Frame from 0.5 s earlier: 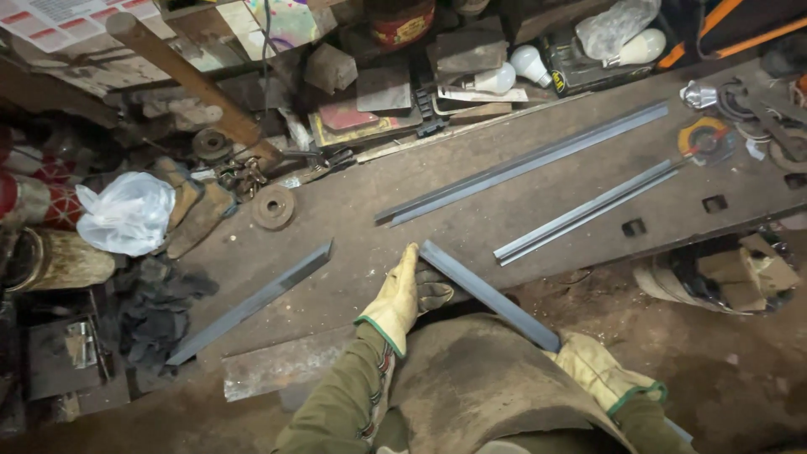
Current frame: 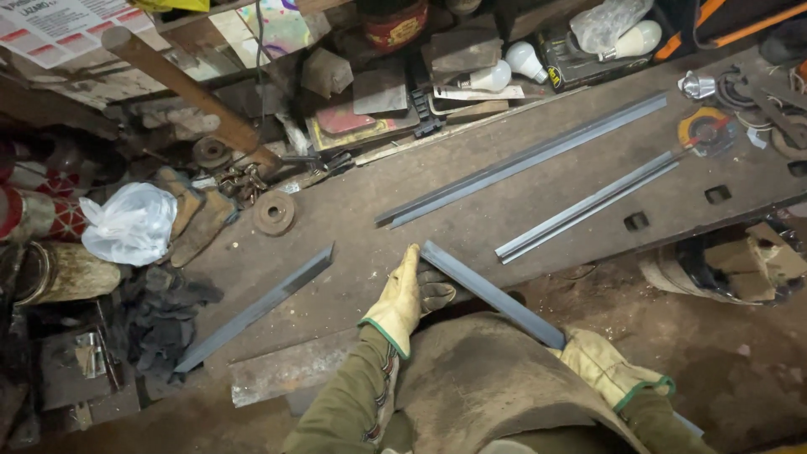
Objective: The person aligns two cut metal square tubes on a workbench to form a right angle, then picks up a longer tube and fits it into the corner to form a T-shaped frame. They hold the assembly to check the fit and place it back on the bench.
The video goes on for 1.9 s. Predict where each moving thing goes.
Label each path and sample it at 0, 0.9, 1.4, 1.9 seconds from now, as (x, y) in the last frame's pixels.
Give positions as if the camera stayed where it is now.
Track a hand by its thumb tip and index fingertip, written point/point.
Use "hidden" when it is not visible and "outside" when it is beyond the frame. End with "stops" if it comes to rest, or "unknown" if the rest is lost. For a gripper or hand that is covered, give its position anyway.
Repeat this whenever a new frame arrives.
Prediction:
long gray metal bar: (556, 338) (578, 303) (552, 329) (549, 337)
left hand: (412, 245)/(436, 259) (438, 289)/(446, 270) (424, 279)/(435, 274) (430, 296)/(445, 288)
right hand: (541, 345)/(549, 333) (588, 308)/(581, 283) unknown

